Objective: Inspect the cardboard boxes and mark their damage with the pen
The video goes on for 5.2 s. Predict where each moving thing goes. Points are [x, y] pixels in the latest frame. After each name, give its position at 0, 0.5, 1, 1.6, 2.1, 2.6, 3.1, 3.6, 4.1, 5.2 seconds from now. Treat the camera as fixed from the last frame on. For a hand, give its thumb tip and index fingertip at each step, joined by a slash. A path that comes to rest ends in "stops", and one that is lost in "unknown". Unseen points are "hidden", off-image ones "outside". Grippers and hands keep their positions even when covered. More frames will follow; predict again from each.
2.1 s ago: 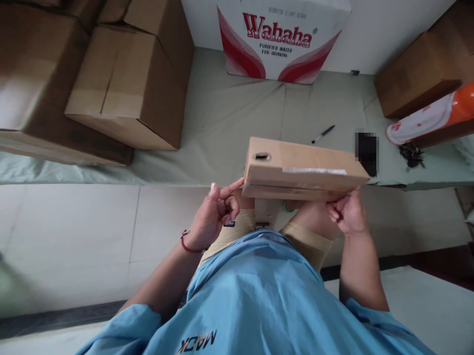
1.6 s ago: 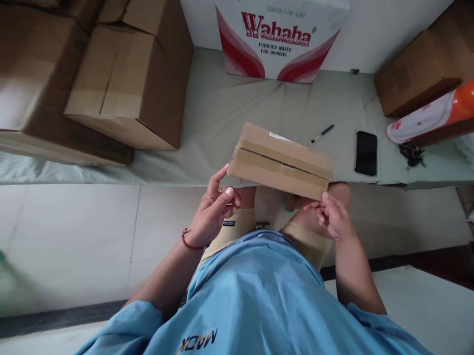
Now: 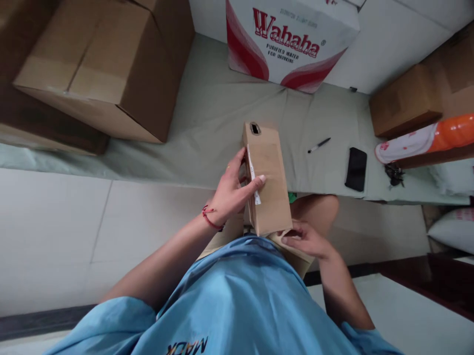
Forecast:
long taped cardboard box with a hole: [267, 179] [268, 174] [271, 170] [269, 171] [270, 173] stops
black and white pen: [318, 146] [319, 145] [309, 134] [283, 105] [286, 99] [286, 101] [284, 100] [284, 101] [288, 103] [282, 102]
left hand: [265, 179]/[252, 147] [287, 194]/[288, 172] [286, 195]/[290, 174] [285, 191]/[289, 178] stops
right hand: [282, 239]/[278, 236] [328, 152]/[325, 141] unknown

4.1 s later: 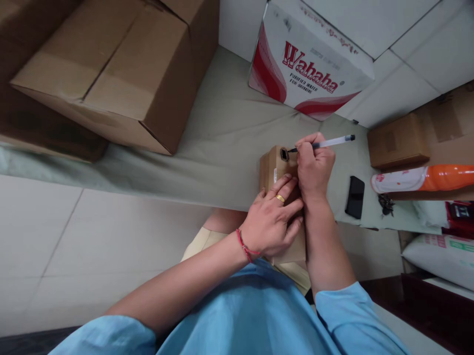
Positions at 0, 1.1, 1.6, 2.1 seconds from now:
black and white pen: [321, 145] [316, 143] [346, 161] [322, 190]
left hand: [299, 220]/[303, 209] [299, 219]/[302, 209] [299, 220]/[304, 204] [311, 225]/[306, 194]
right hand: [303, 142]/[298, 150] [297, 143]/[292, 148] [337, 148]/[333, 146] [317, 193]/[332, 179]

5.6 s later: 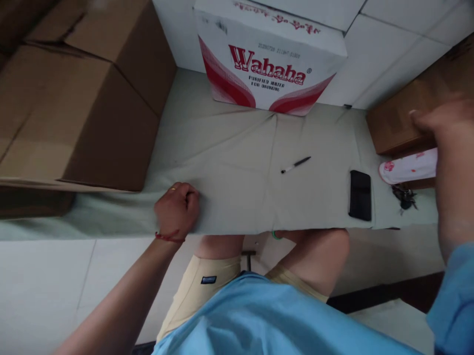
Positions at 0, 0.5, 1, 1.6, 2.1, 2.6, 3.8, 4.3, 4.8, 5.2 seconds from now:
flat brown cardboard box with printed text and a hole: [404, 120] [407, 114] [307, 203] [265, 221] [265, 220] [267, 228] [286, 246] [289, 294] [281, 315] [284, 283]
left hand: [191, 194]/[197, 197] [190, 194]/[197, 198] [196, 191]/[202, 194] [195, 189]/[201, 192] [210, 254]/[212, 256] [212, 275]/[225, 242] [237, 293]/[234, 247] [230, 289]/[232, 262] [232, 286]/[228, 256] [223, 332]/[242, 260]
right hand: [413, 105]/[467, 101] [397, 101]/[456, 102] [352, 192]/[346, 190] [314, 206]/[315, 198] [289, 251]/[289, 234] [295, 260]/[296, 238] [297, 274]/[309, 244] [342, 270]/[310, 251] [313, 270]/[295, 256] [321, 293]/[321, 254]

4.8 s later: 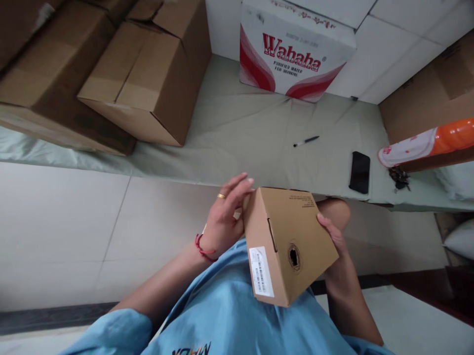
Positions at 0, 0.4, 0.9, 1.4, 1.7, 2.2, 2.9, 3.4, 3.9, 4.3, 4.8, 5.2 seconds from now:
flat brown cardboard box with printed text and a hole: [289, 243] [292, 216] [261, 220] [263, 210] [264, 206] [263, 199] [253, 164] [260, 161] [268, 157] [262, 159] stops
black and white pen: [306, 141] [306, 141] [306, 141] [306, 141] [306, 141] [306, 141] [306, 141] [304, 143] [292, 134] [277, 122] [268, 129] [267, 130]
left hand: [256, 207]/[254, 186] [255, 219]/[263, 195] [225, 198]/[236, 197] [237, 191]/[241, 191] [242, 189]/[238, 190] [238, 183]/[237, 188] [232, 179]/[231, 181] unknown
right hand: [316, 213]/[300, 210] [322, 223]/[323, 202] [311, 236]/[310, 198] [311, 209]/[304, 192] [310, 205]/[300, 195] [295, 210]/[294, 195] [280, 198]/[278, 204] [312, 146]/[309, 136] unknown

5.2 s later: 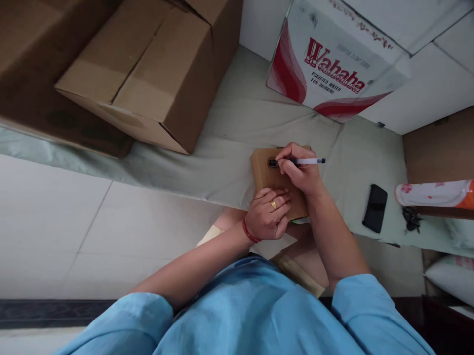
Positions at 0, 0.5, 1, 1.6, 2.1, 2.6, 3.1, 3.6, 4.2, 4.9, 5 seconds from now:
right hand: [280, 160]/[278, 164] [280, 161]/[277, 165] [279, 161]/[277, 164] [283, 158]/[280, 160] [284, 157]/[282, 159] [285, 157]/[282, 160] [287, 156]/[286, 160] [289, 155]/[289, 162] [287, 159]/[289, 166] [283, 163]/[281, 168] [283, 163]/[281, 168]

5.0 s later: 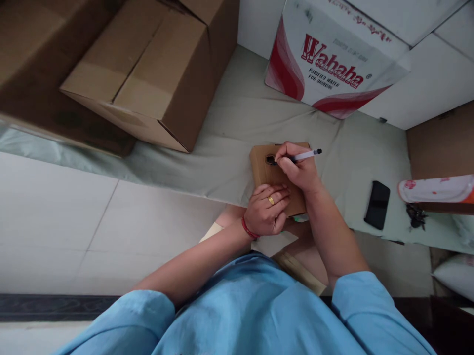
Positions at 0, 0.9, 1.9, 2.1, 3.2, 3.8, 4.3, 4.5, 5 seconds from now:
flat brown cardboard box with printed text and a hole: [281, 180] [286, 180] [285, 183] [285, 185] [286, 219] [294, 215] [288, 216] [286, 216] [284, 220]
black and white pen: [298, 157] [361, 153] [331, 188] stops
black smartphone: [377, 204] [377, 204] [380, 202] [376, 202] [373, 213] [291, 235] [317, 225] [366, 206] [373, 203]
left hand: [282, 210]/[295, 203] [285, 210]/[296, 204] [271, 220]/[267, 218] [278, 216]/[270, 213] [269, 239]/[260, 230] [275, 243]/[270, 231] [275, 243]/[266, 230] [263, 234]/[257, 224] [264, 244]/[255, 227]
right hand: [280, 159]/[279, 164] [350, 143]/[342, 137] [364, 207]/[386, 202] [364, 206]/[386, 213] [357, 212]/[377, 216] [274, 241]/[304, 226] [298, 228]/[330, 218] [346, 208]/[375, 208] [360, 201]/[380, 205]

